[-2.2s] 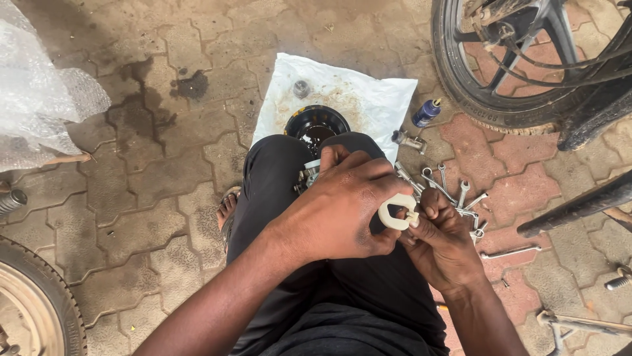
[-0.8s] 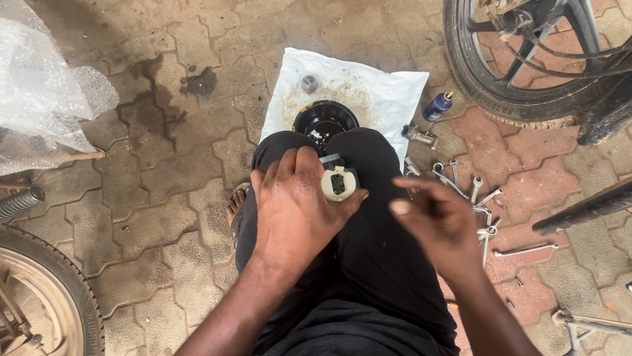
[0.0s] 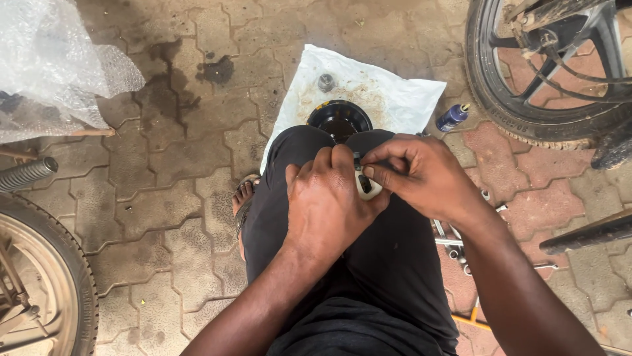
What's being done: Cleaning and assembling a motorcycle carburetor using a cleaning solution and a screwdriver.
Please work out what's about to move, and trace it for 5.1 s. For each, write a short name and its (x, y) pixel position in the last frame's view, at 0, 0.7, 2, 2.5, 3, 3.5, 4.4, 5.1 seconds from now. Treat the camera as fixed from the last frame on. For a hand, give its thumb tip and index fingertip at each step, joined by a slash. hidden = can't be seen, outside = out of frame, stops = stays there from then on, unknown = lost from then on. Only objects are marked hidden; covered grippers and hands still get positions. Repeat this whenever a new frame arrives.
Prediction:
thin metal float pin: hidden hidden hidden (430, 183) (367, 164) (361, 167) stops
left hand: (378, 191)/(346, 170) (379, 193)/(346, 172) (374, 197)/(347, 172) (374, 198)/(345, 181) (371, 196)/(343, 186) (371, 196)/(343, 187) (368, 195)/(341, 186) (367, 195)/(340, 180)
right hand: (372, 175)/(368, 163) (368, 174)/(362, 163) (377, 165)/(372, 155) (442, 181)/(448, 170) (379, 164)/(387, 152) (374, 161)/(389, 155) (367, 163)/(384, 160) (371, 168)/(381, 161)

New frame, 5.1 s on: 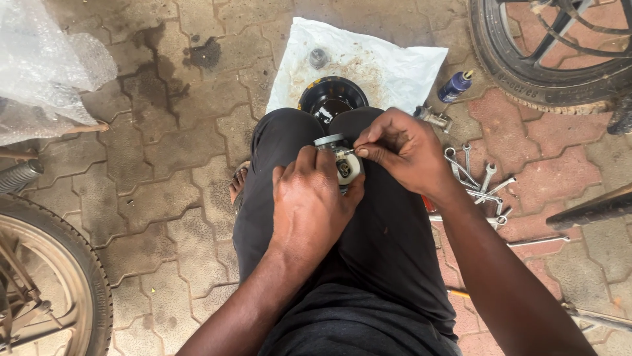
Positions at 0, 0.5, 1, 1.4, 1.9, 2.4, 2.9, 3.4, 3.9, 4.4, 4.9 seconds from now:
grey metal carburetor body: (341, 162) (340, 164) (339, 166) (337, 166) (337, 167) (346, 144) (379, 88) (356, 63) (349, 63) (365, 77) (361, 61)
white plastic carburetor float: (346, 169) (344, 170) (342, 170) (339, 169) (338, 169) (349, 155) (374, 134) hidden hidden hidden (344, 98)
left hand: (358, 179)/(329, 166) (357, 179)/(328, 162) (357, 181)/(326, 158) (358, 180)/(326, 157) (349, 202)/(311, 130) (346, 187)/(319, 104) (353, 103)/outside (321, 73)/outside (332, 49)/outside (336, 74)/outside (329, 29)/outside
right hand: (363, 151)/(372, 142) (360, 149)/(361, 143) (353, 148)/(355, 140) (352, 147)/(352, 141) (350, 148)/(353, 142) (375, 160)/(376, 109) (382, 128)/(430, 48) (373, 96)/(392, 24) (368, 98)/(376, 26) (379, 117)/(366, 39) (378, 52)/(354, 28)

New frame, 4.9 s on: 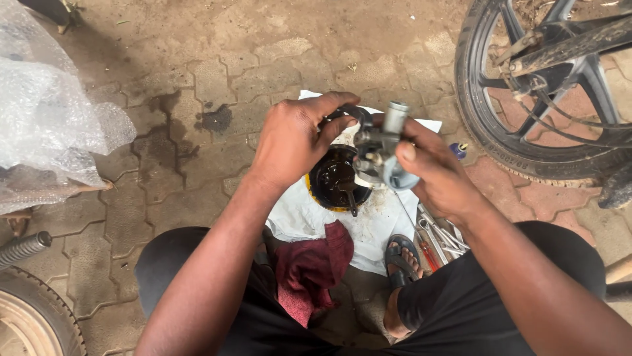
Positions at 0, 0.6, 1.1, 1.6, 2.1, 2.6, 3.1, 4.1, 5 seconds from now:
grey metal carburetor body: (383, 150) (390, 135) (390, 134) (317, 110) (231, 91) (214, 97) (244, 97) (316, 107) (327, 119)
white plastic carburetor float: (367, 179) (375, 168) (379, 165) (328, 127) (248, 104) (226, 106) (254, 100) (327, 109) hidden
metal carburetor float bowl cover: (319, 125) (319, 125) (319, 125) (319, 125) (319, 125) (346, 94) (390, 81) (366, 91) (339, 107)
left hand: (356, 124)/(357, 100) (349, 131)/(355, 92) (350, 135)/(345, 110) (291, 80)/(327, 100) (185, 67)/(231, 70) (164, 75)/(204, 76) (192, 75)/(239, 73) (275, 74)/(320, 93) (299, 88)/(338, 111)
right hand: (403, 149)/(374, 122) (407, 116)/(379, 112) (410, 106)/(383, 114) (353, 53)/(341, 83) (324, 135)/(329, 116) (358, 89)/(344, 87) (431, 70)/(385, 54) (407, 101)/(402, 73) (341, 141)/(329, 64)

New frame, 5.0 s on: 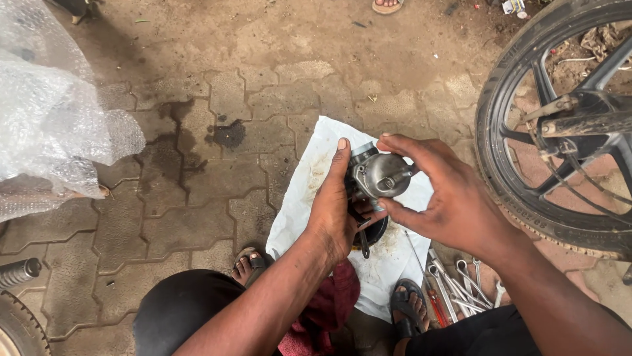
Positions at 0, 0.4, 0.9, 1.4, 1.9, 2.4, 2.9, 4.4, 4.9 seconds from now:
grey metal carburetor body: (363, 176) (369, 177) (364, 160) (334, 129) (330, 133) (333, 134) (324, 127) (311, 121) (317, 123)
metal carburetor float bowl cover: (385, 175) (383, 175) (382, 161) (346, 116) (339, 121) (342, 122) (329, 113) (311, 106) (316, 108)
black and yellow cleaning bowl: (367, 223) (367, 223) (367, 223) (367, 223) (367, 223) (367, 223) (347, 210) stops
small dark cleaning brush: (363, 241) (363, 241) (363, 241) (360, 230) (342, 216) (329, 194) stops
left hand: (340, 144)/(373, 166) (348, 152)/(371, 171) (383, 174)/(362, 164) (351, 132)/(329, 132) (340, 136)/(326, 136) (339, 139)/(326, 140) (328, 131)/(318, 133) (313, 105)/(314, 117) (319, 108)/(320, 115)
right hand: (382, 210)/(385, 134) (375, 208)/(393, 125) (373, 194)/(401, 117) (355, 244)/(373, 236) (346, 220)/(354, 219) (365, 221)/(365, 218) (368, 216)/(369, 217) (360, 238)/(362, 236) (359, 239)/(361, 238)

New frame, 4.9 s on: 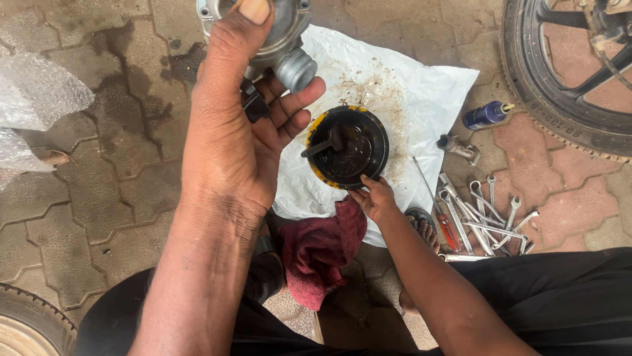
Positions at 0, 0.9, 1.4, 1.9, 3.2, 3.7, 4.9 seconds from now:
grey metal carburetor body: (265, 47) (258, 50) (248, 49) (252, 51) (263, 54) (259, 48) (255, 63)
metal carburetor float bowl cover: (257, 18) (247, 19) (238, 18) (244, 20) (258, 22) (256, 17) (262, 32)
small dark cleaning brush: (324, 145) (324, 145) (301, 114) (364, 120) (383, 131) (385, 121) (385, 121)
left hand: (246, 19)/(277, 29) (234, 33)/(274, 38) (204, 40)/(244, 51) (218, 38)/(253, 54) (242, 33)/(262, 58) (244, 40)/(265, 65) (257, 48)/(258, 68)
right hand: (362, 175)/(364, 172) (353, 142)/(354, 129) (330, 138)/(324, 118) (374, 133)/(374, 126) (380, 139)/(384, 128) (355, 142)/(358, 134) (339, 150)/(337, 137)

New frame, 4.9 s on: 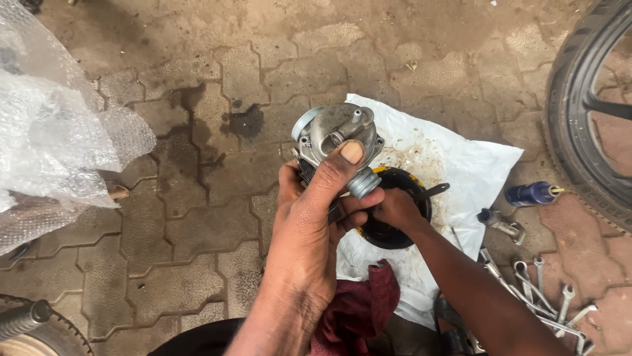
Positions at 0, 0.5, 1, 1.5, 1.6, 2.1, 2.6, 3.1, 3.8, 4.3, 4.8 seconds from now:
grey metal carburetor body: (332, 158) (331, 157) (336, 154) (340, 159) (345, 163) (376, 176) (397, 178) (402, 178) (409, 175) (417, 182) (419, 182)
metal carburetor float bowl cover: (342, 135) (340, 135) (346, 131) (351, 137) (357, 142) (392, 159) (413, 165) (420, 166) (432, 178) (439, 188) (442, 188)
small metal screw: hidden (424, 183) (406, 197) (425, 202) (430, 204) (461, 213) (457, 178) (475, 176) (480, 189) (490, 202) (484, 202)
left hand: (344, 158)/(327, 155) (341, 156)/(329, 156) (343, 156)/(328, 154) (353, 164)/(337, 155) (358, 168)/(342, 157) (400, 189)/(371, 161) (423, 196)/(387, 169) (431, 194)/(392, 177) (442, 220)/(406, 167) (451, 233)/(412, 168) (452, 227)/(412, 167)
right hand: (375, 213)/(374, 200) (429, 186)/(423, 177) (408, 197)/(400, 186) (396, 218)/(393, 213) (401, 210)/(397, 204) (458, 204)/(443, 187) (465, 189)/(453, 163) (498, 182)/(483, 169) (506, 200)/(494, 182) (519, 212)/(501, 193) (497, 220)/(491, 201)

